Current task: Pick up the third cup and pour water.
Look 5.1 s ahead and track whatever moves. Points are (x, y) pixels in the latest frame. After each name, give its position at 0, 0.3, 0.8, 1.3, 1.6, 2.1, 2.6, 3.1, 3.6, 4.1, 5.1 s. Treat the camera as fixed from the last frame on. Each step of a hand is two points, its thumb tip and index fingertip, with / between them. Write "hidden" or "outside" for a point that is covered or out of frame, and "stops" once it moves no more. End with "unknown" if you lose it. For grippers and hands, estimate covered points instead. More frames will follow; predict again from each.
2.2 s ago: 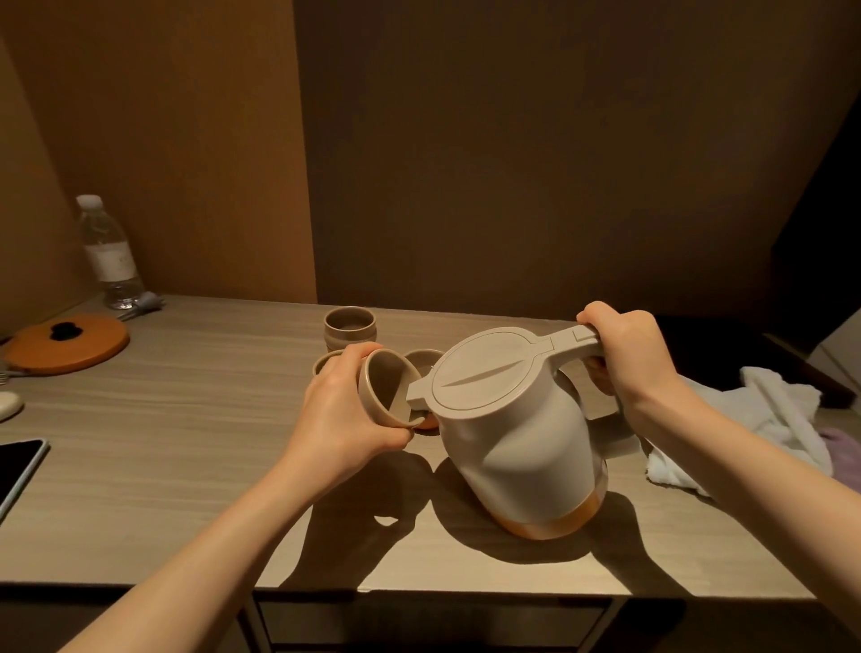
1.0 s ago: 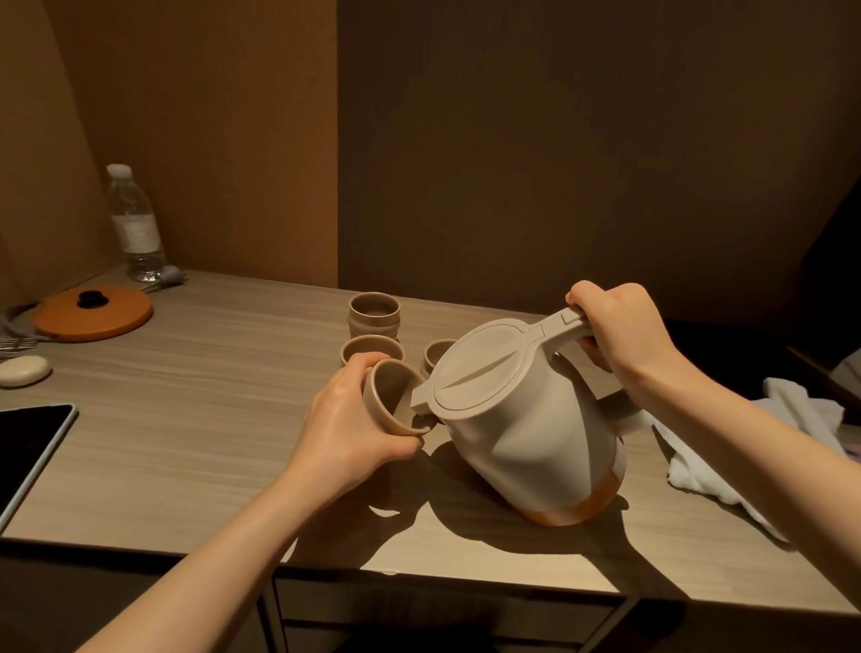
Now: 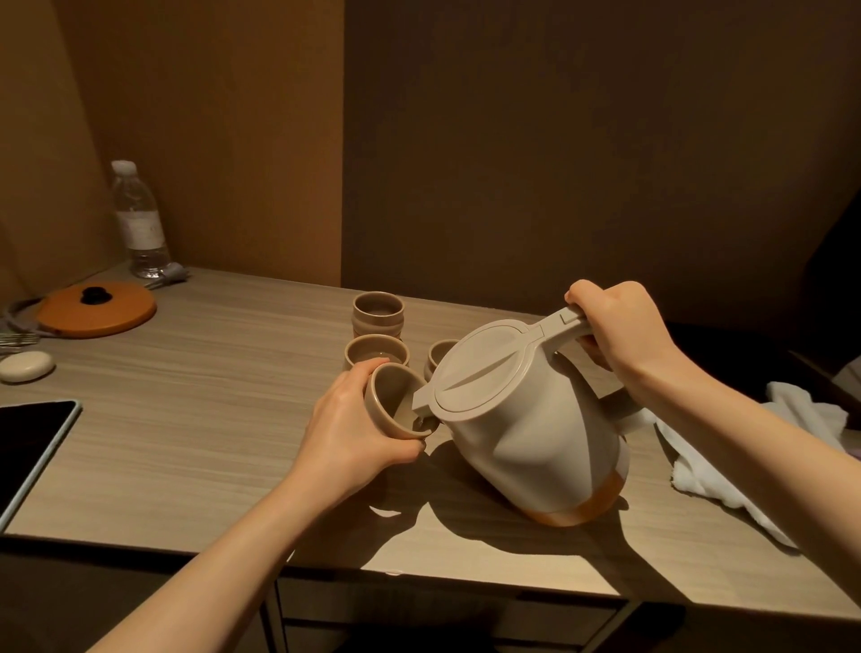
beige and terracotta ceramic cup: (393, 405) (392, 407) (391, 409) (390, 409) (388, 410) (387, 410) (387, 411) (385, 414) (385, 416) (385, 418) (380, 422)
left hand: (425, 446)/(395, 360) (425, 448)/(394, 366) (422, 452)/(391, 368) (422, 452)/(390, 369) (423, 452)/(389, 369) (422, 453)/(387, 369) (421, 454)/(388, 371) (421, 453)/(385, 371) (419, 455)/(383, 372) (420, 455)/(380, 377) (415, 459)/(377, 383)
right hand: (570, 285)/(580, 335) (567, 284)/(582, 337) (561, 285)/(569, 333) (560, 283)/(568, 334) (557, 285)/(569, 334) (556, 282)/(567, 333) (554, 281)/(564, 334) (551, 280)/(555, 331) (546, 282)/(555, 331) (543, 281)/(547, 330) (531, 278)/(538, 326)

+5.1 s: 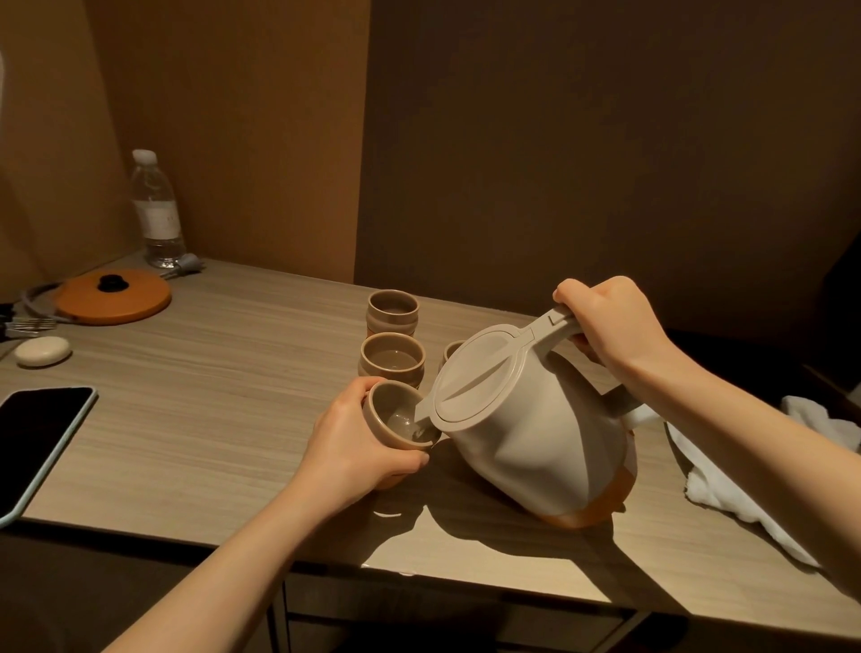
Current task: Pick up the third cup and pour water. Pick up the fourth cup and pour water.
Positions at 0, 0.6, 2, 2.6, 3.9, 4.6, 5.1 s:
white kettle with orange base: (533, 427) (529, 424) (560, 429) (598, 443) (599, 413) stops
beige and terracotta ceramic cup: (397, 421) (396, 422) (425, 419) (469, 413) (465, 319) (460, 327) (460, 327)
left hand: (431, 460)/(394, 381) (428, 461)/(393, 382) (461, 449)/(423, 370) (501, 434)/(458, 360) (483, 329)/(458, 312) (467, 294)/(439, 268) (416, 326)/(378, 301)
right hand: (555, 282)/(562, 331) (551, 282)/(559, 330) (615, 287)/(617, 343) (685, 342)/(692, 382) (686, 337)/(690, 368) stops

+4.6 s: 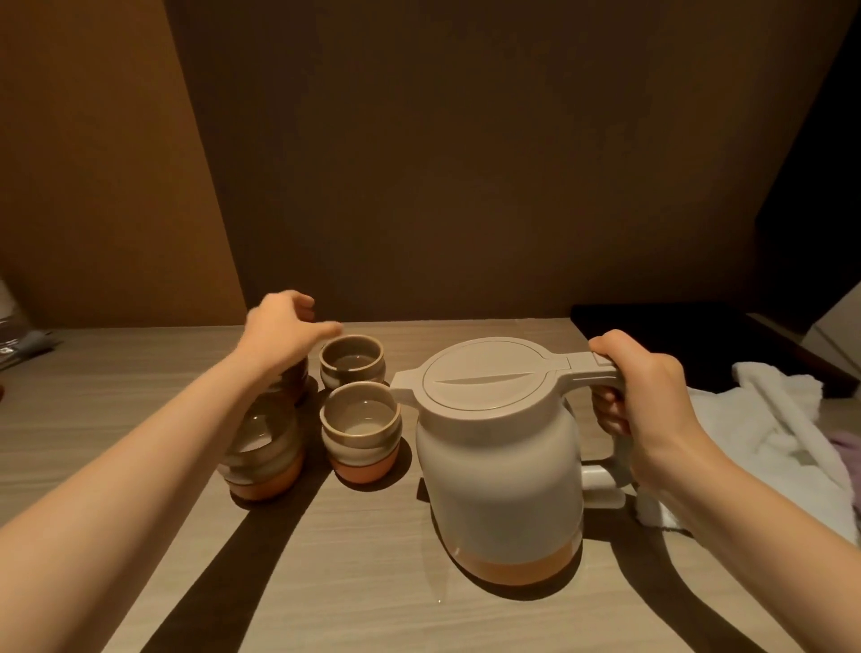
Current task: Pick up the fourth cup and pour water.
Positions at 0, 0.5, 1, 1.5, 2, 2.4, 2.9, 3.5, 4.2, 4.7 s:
white kettle with orange base: (499, 462) (498, 464) (495, 463) (493, 470) (495, 523) (483, 545) (475, 539) (445, 536) (428, 532) (425, 524)
beige and terracotta ceramic cup: (291, 381) (273, 366) (270, 357) (263, 259) (266, 391) (280, 514) (286, 494) (274, 495) (249, 493) (253, 492)
left hand: (343, 327)/(311, 299) (295, 375)/(253, 350) (295, 366)/(251, 332) (288, 245)/(235, 219) (310, 406)/(250, 328) (330, 560)/(273, 451) (336, 556)/(284, 438) (320, 554)/(270, 439) (294, 553)/(246, 438) (298, 552)/(250, 432)
right hand: (591, 343)/(592, 385) (589, 344)/(593, 388) (589, 342)/(594, 389) (583, 351)/(592, 399) (589, 375)/(605, 436) (575, 385)/(592, 452) (560, 374)/(579, 439) (502, 351)/(535, 424) (460, 341)/(488, 407) (443, 337)/(479, 395)

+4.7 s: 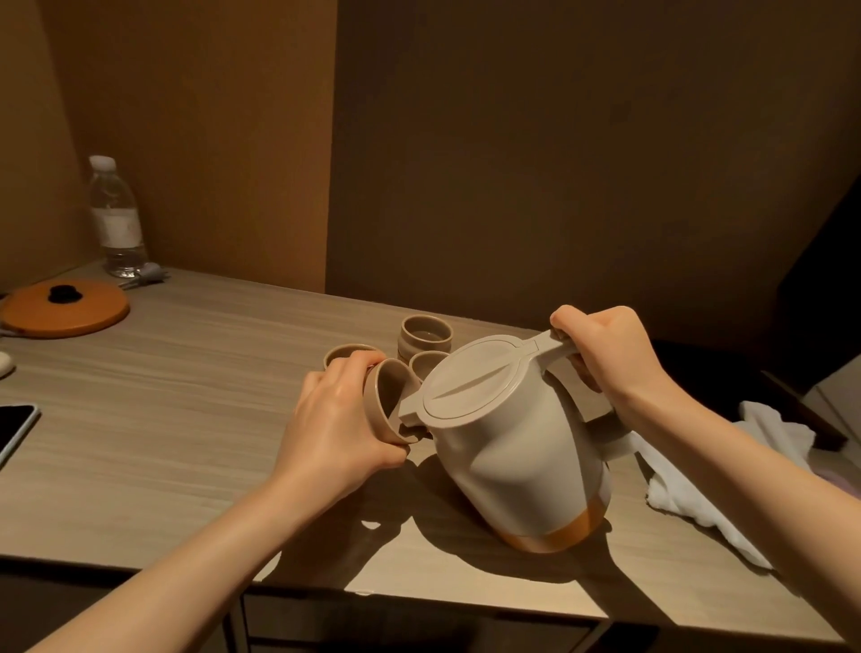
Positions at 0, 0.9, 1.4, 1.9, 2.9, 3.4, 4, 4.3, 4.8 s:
white kettle with orange base: (517, 444) (499, 441) (489, 440) (488, 439) (487, 440) (484, 439) (489, 437) (495, 433) (506, 430)
beige and terracotta ceramic cup: (385, 404) (364, 422) (354, 431) (353, 432) (352, 439) (353, 440) (358, 440) (365, 440) (373, 439)
left hand: (410, 453)/(389, 360) (396, 467)/(361, 382) (389, 476)/(353, 392) (393, 477)/(349, 393) (393, 477)/(348, 402) (392, 479)/(348, 404) (397, 480)/(352, 402) (402, 479)/(357, 404) (412, 481)/(367, 403)
right hand: (551, 316)/(572, 359) (510, 307)/(530, 350) (490, 305)/(513, 348) (490, 307)/(515, 346) (487, 306)/(506, 346) (482, 306)/(507, 347) (485, 304)/(518, 343) (490, 295)/(529, 339) (491, 290)/(525, 335)

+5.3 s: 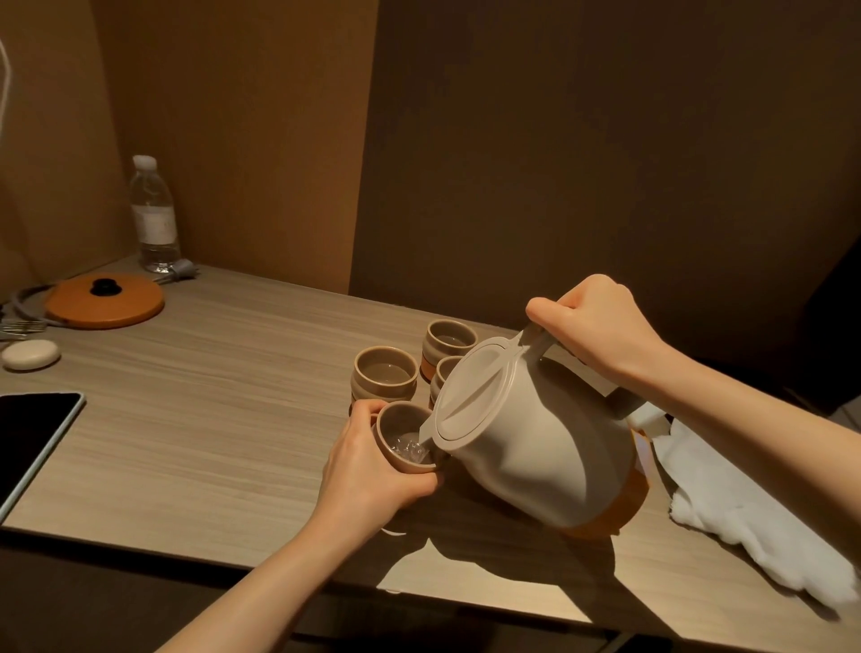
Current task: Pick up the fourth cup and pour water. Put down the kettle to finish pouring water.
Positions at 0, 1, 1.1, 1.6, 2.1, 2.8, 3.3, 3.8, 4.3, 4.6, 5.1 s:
white kettle with orange base: (540, 436) (537, 437) (537, 436) (538, 437) (541, 436) (569, 451) (588, 435) (604, 402) (595, 387) (583, 385) (569, 395)
beige and terracotta ceramic cup: (405, 442) (405, 446) (405, 445) (407, 448) (408, 447) (422, 450) (444, 407) (458, 344) (416, 305) (388, 321) (387, 332)
left hand: (445, 483)/(399, 406) (446, 484)/(396, 408) (446, 485)/(397, 408) (446, 486)/(398, 410) (448, 484)/(399, 409) (461, 489)/(410, 409) (484, 436)/(429, 360) (495, 353)/(446, 304) (442, 307)/(396, 273) (412, 325)/(372, 298) (408, 350)/(367, 310)
right hand: (529, 302)/(571, 342) (525, 304)/(567, 344) (524, 304)/(566, 345) (522, 304)/(563, 343) (524, 303)/(568, 343) (573, 304)/(613, 351) (673, 307)/(665, 349) (719, 309)/(713, 344) (693, 312)/(680, 340) (669, 311)/(655, 337) (651, 321)/(645, 347)

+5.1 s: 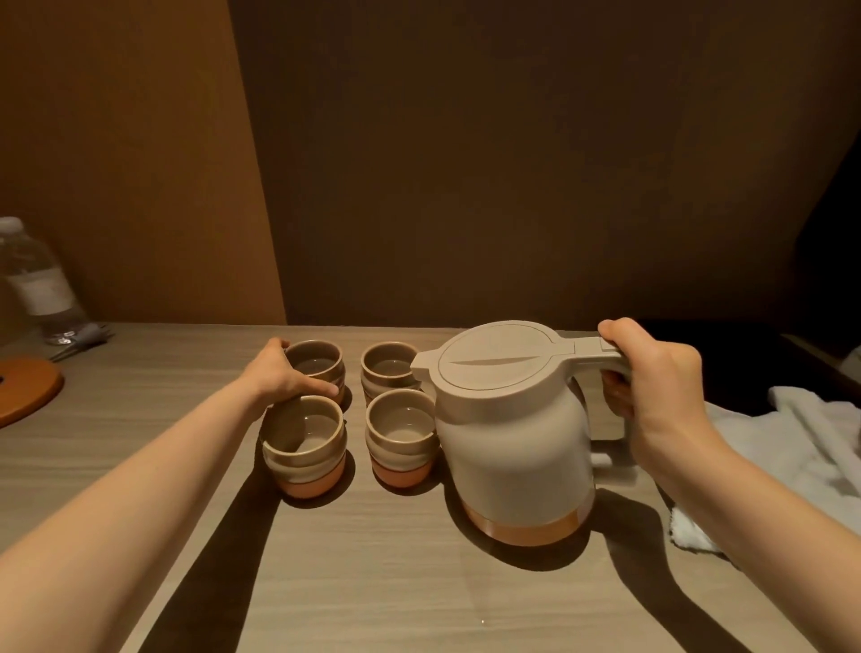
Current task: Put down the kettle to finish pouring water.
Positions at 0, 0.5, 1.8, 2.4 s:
white kettle with orange base: (515, 434) (541, 440) (525, 409) (520, 398)
left hand: (339, 390)/(291, 348) (422, 318)/(391, 296) (531, 357)/(463, 347) (514, 344)/(460, 338)
right hand: (603, 321)/(598, 359) (652, 328)/(644, 369) (632, 326)/(591, 353) (569, 353)/(623, 330)

